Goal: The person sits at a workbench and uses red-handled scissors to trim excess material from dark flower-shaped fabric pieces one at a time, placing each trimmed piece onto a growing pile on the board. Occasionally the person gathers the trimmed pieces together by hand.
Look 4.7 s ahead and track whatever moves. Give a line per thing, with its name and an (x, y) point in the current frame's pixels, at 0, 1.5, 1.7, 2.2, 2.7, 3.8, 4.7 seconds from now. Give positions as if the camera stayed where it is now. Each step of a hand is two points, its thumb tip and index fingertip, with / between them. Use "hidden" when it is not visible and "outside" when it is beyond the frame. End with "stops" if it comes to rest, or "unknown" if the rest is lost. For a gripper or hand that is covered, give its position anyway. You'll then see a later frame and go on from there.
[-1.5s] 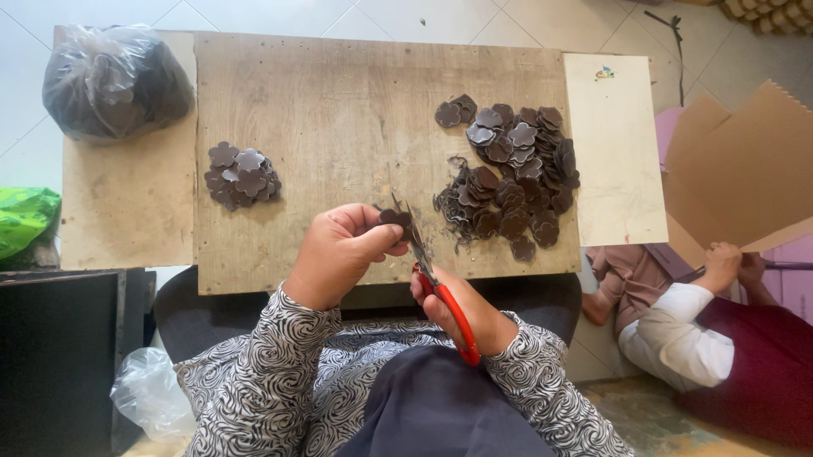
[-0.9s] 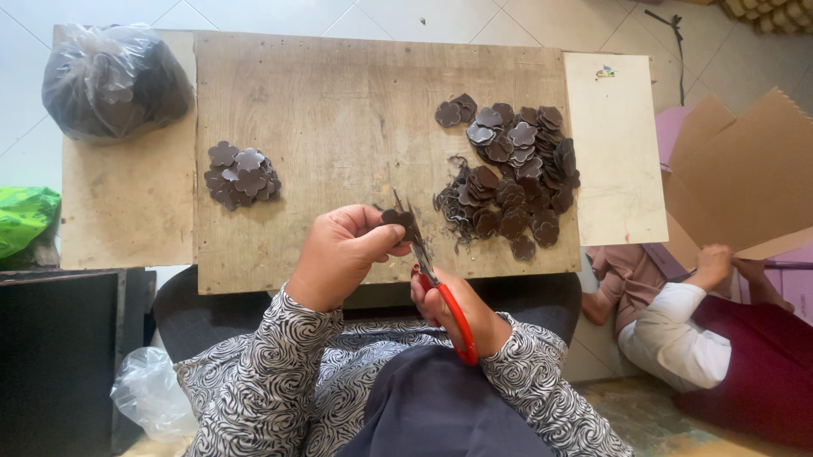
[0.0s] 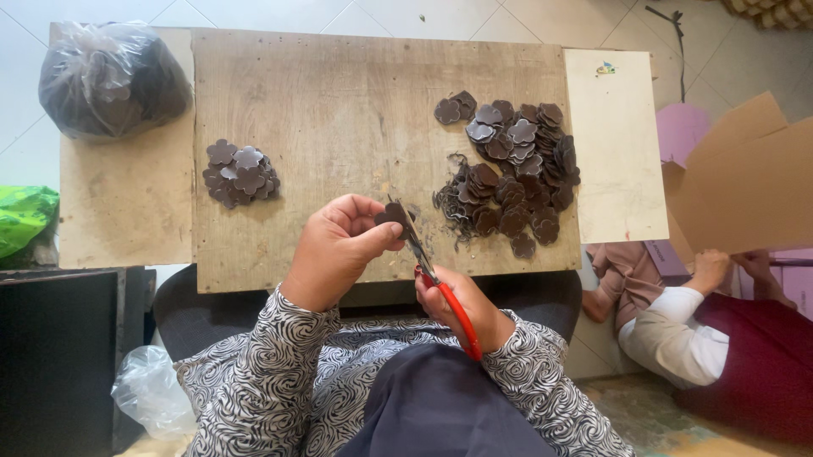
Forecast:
dark flower-shaped fabric piece: (394, 218) (398, 229) (397, 228) (397, 233) (400, 234) (406, 233) (414, 238)
left hand: (393, 228)/(387, 216) (395, 238)/(377, 186) (395, 237)/(379, 186) (398, 242)/(382, 191) (401, 246)/(387, 199) (405, 240)/(399, 228) (412, 241)/(415, 240)
right hand: (429, 291)/(426, 301) (433, 292)/(427, 306) (431, 291)/(425, 305) (432, 299)/(423, 306) (433, 302)/(415, 303) (438, 300)/(415, 299) (447, 299)/(410, 289)

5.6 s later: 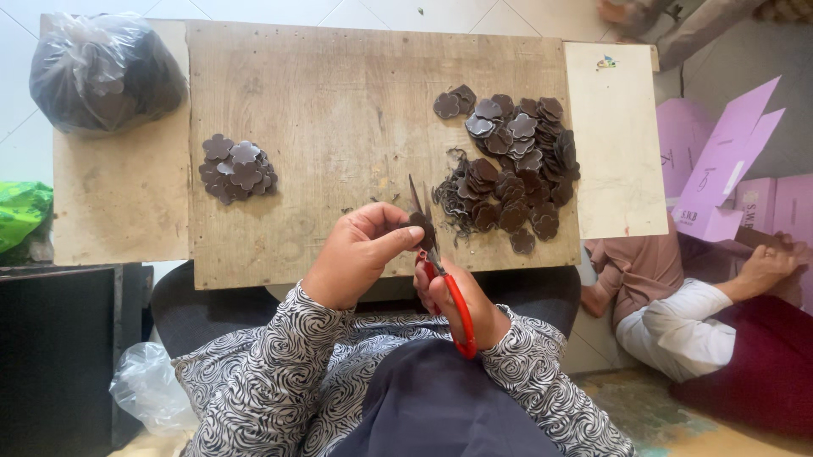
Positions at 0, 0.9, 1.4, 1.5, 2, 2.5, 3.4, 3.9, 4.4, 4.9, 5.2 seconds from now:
red-handled scissors: (438, 268) (434, 266) (457, 243) (461, 237) (465, 234) (489, 227) (527, 252) (531, 252) (529, 248) (530, 240) (530, 240)
dark flower-shaped fabric piece: (419, 230) (408, 229) (383, 215) (367, 211) hidden hidden hidden hidden hidden hidden hidden
dark pentagonal fabric piece: hidden hidden hidden hidden hidden hidden hidden hidden (458, 172) (419, 185) (399, 187)
left hand: (412, 232)/(414, 228) (404, 224)/(404, 222) (386, 218)/(391, 210) (372, 210)/(372, 198) (307, 206)/(206, 172) (405, 254)/(346, 172) (463, 199)/(446, 161) (482, 178)/(467, 156) (466, 167)/(460, 160) (418, 183)/(414, 177) (399, 181)/(402, 166)
right hand: (440, 283)/(420, 288) (433, 277)/(426, 292) (453, 249)/(443, 269) (455, 244)/(447, 262) (460, 244)/(449, 257) (488, 230)/(467, 245) (526, 250)/(500, 259) (528, 241)/(502, 255) (521, 240)/(501, 255) (523, 227)/(505, 244) (522, 226)/(505, 243)

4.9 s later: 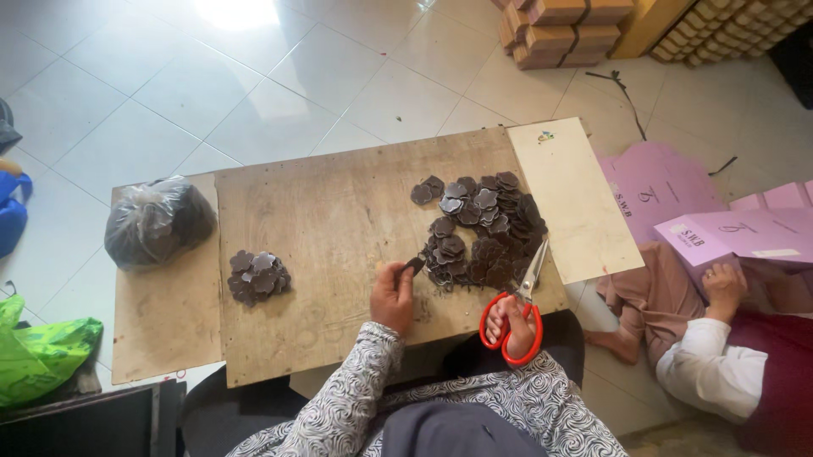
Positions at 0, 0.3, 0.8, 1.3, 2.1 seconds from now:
red-handled scissors: (522, 297) (522, 297) (516, 295) (474, 263) (501, 292)
dark pentagonal fabric piece: (414, 265) (396, 270) (387, 270) (408, 292) (422, 317)
left hand: (412, 264)/(409, 259) (396, 265)/(396, 252) (384, 270)/(380, 251) (394, 306)/(394, 272) (386, 304)/(375, 283)
right hand: (512, 286)/(501, 305) (512, 286)/(501, 304) (494, 287)/(494, 307) (424, 290)/(443, 284) (443, 319)/(463, 312)

